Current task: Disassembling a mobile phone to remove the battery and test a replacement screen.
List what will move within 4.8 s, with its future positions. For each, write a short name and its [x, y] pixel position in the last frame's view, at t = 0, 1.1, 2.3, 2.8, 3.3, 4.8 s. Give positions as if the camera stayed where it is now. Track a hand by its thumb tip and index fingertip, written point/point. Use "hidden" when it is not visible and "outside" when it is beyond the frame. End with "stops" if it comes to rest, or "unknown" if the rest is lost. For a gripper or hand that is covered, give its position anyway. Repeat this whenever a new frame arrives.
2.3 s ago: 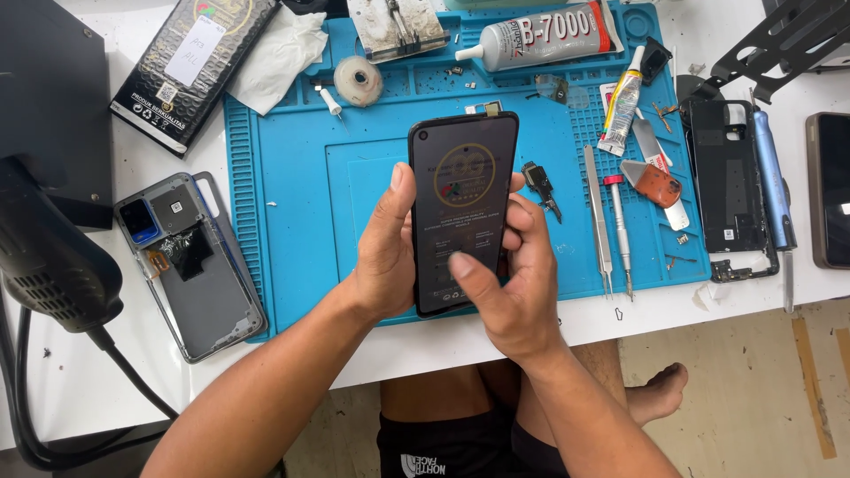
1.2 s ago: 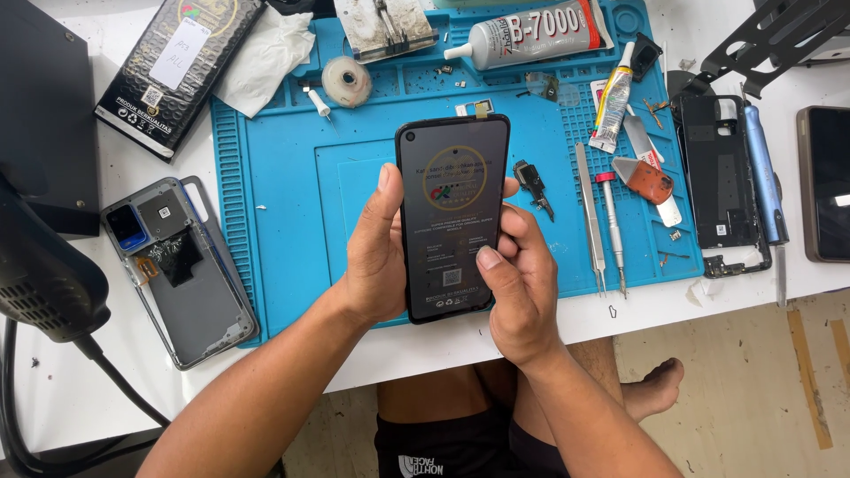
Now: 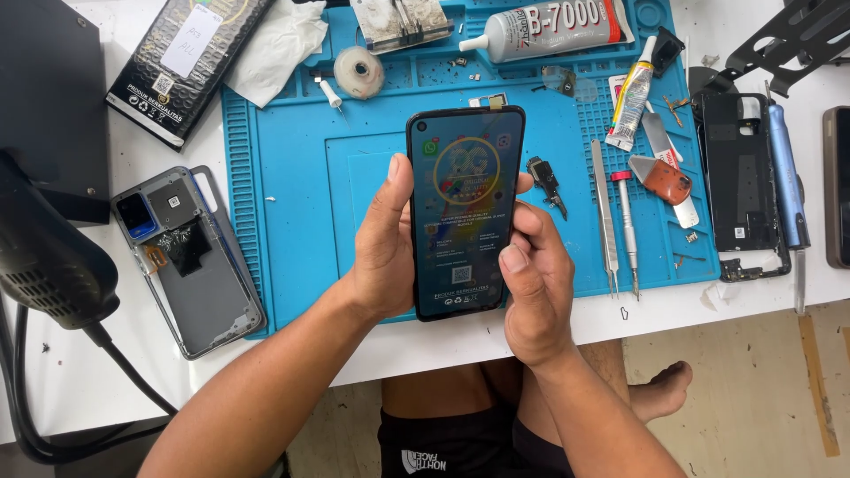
right hand: [510, 251]/[497, 222] [497, 258]/[500, 226] [482, 263]/[496, 228] [472, 273]/[498, 229] [471, 267]/[488, 226] [483, 259]/[493, 230]

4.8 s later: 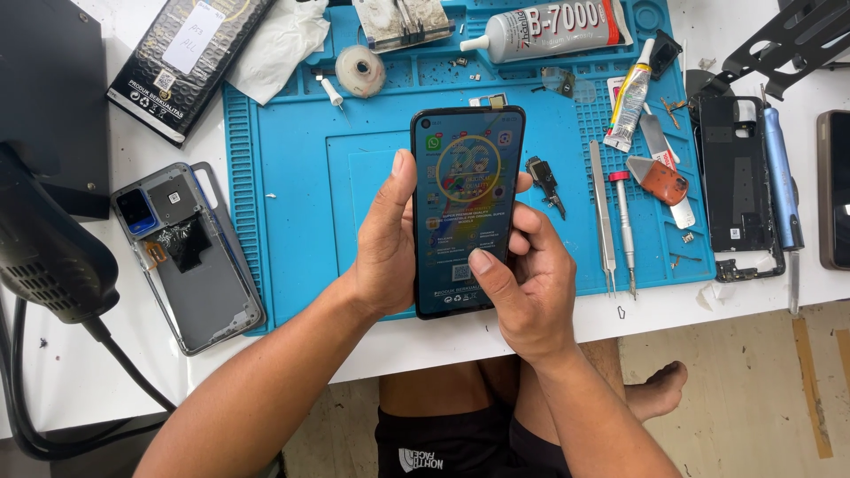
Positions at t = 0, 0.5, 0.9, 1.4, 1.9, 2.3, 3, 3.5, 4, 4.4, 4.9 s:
left hand: [405, 157]/[510, 161] [406, 157]/[511, 160] [404, 156]/[511, 160] [402, 155]/[509, 156] [386, 147]/[509, 164] [387, 148]/[510, 165] [396, 153]/[512, 167] [395, 149]/[500, 149] [391, 141]/[490, 143] [397, 145]/[508, 156] [403, 151]/[499, 153]
right hand: [482, 255]/[492, 227] [502, 252]/[502, 222] [495, 257]/[502, 224] [509, 257]/[508, 218] [512, 306]/[532, 244] [484, 322]/[475, 264] [480, 317]/[469, 262] [455, 323]/[442, 270] [438, 292]/[420, 226] [456, 234]/[427, 158] [504, 191]/[492, 115]

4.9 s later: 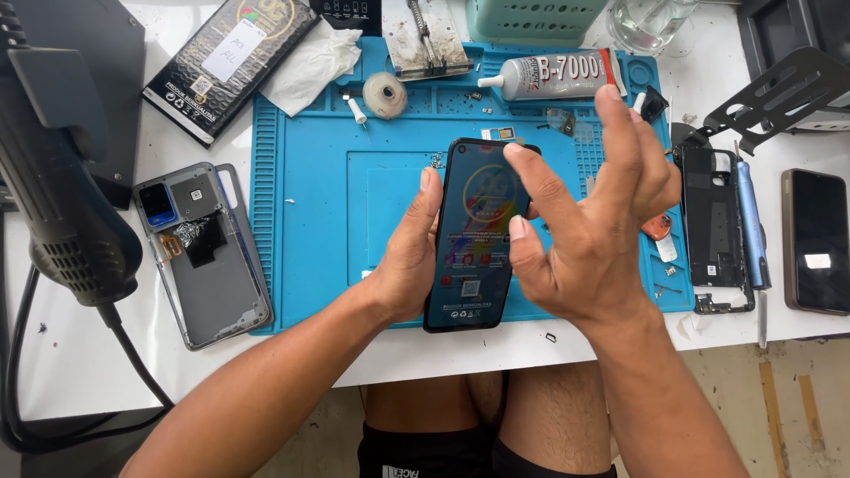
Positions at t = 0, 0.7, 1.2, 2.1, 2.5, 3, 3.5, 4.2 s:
black smartphone with printed screen film: [478, 235] [475, 232] [464, 222] [461, 219] [471, 228] [467, 230] [472, 231] [477, 228]
left hand: [431, 174]/[512, 183] [423, 169]/[523, 180] [408, 159]/[518, 192] [404, 156]/[508, 186] [417, 166]/[497, 181] [413, 164]/[515, 191] [415, 166]/[520, 195] [424, 166]/[509, 180]
right hand: [521, 217]/[512, 149] [535, 241]/[524, 188] [512, 311]/[494, 253] [455, 331]/[430, 280] [476, 251]/[458, 183] [486, 317]/[467, 259] [490, 321]/[472, 260] [467, 301]/[442, 240]

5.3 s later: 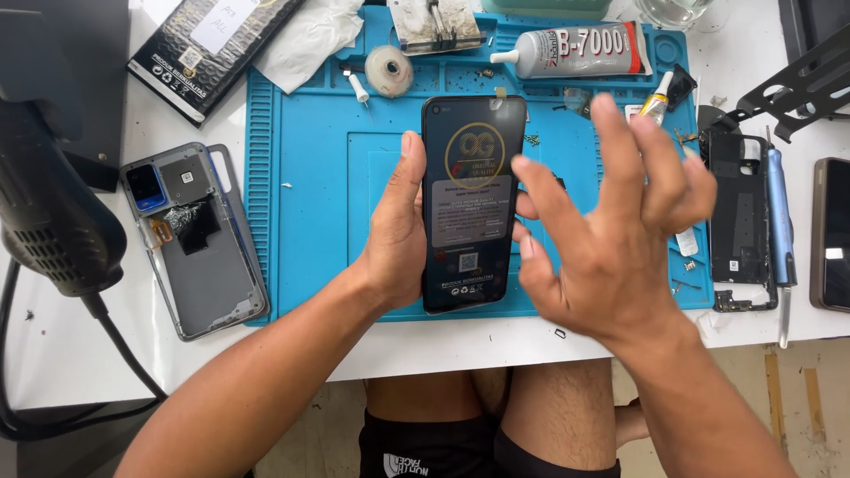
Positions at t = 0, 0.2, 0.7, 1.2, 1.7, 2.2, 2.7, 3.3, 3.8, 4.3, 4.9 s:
left hand: [410, 138]/[520, 155] [416, 138]/[533, 174] [409, 139]/[511, 159] [406, 134]/[527, 167] [418, 136]/[521, 170] [417, 135]/[525, 160] [414, 136]/[534, 174] [418, 139]/[538, 176] stops
right hand: [525, 241]/[519, 168] [514, 299]/[499, 229] [468, 272]/[445, 208] [497, 320]/[481, 259] [484, 290]/[466, 226] [486, 327]/[471, 265] [495, 325]/[483, 250] [523, 319]/[522, 239] [493, 328]/[479, 254] [492, 315]/[481, 245] [510, 317]/[513, 236]

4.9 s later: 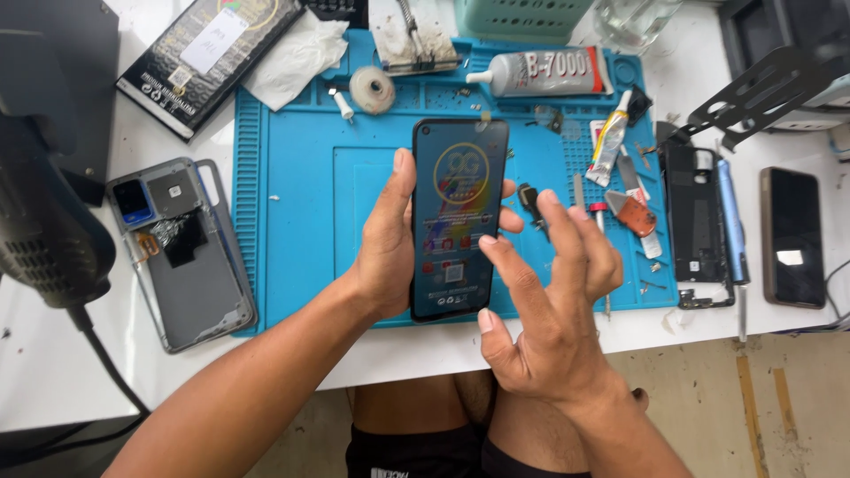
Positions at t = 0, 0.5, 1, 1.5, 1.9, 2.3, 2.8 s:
black smartphone with printed screen film: [457, 219] [451, 217] [450, 215] [447, 201] stops
left hand: [402, 151]/[510, 183] [398, 150]/[506, 184] [397, 145]/[503, 177] [391, 132]/[497, 163] stops
right hand: [486, 313]/[487, 238] [482, 306]/[500, 242] [476, 322]/[509, 251] [460, 313]/[503, 249] [462, 307]/[497, 247] stops

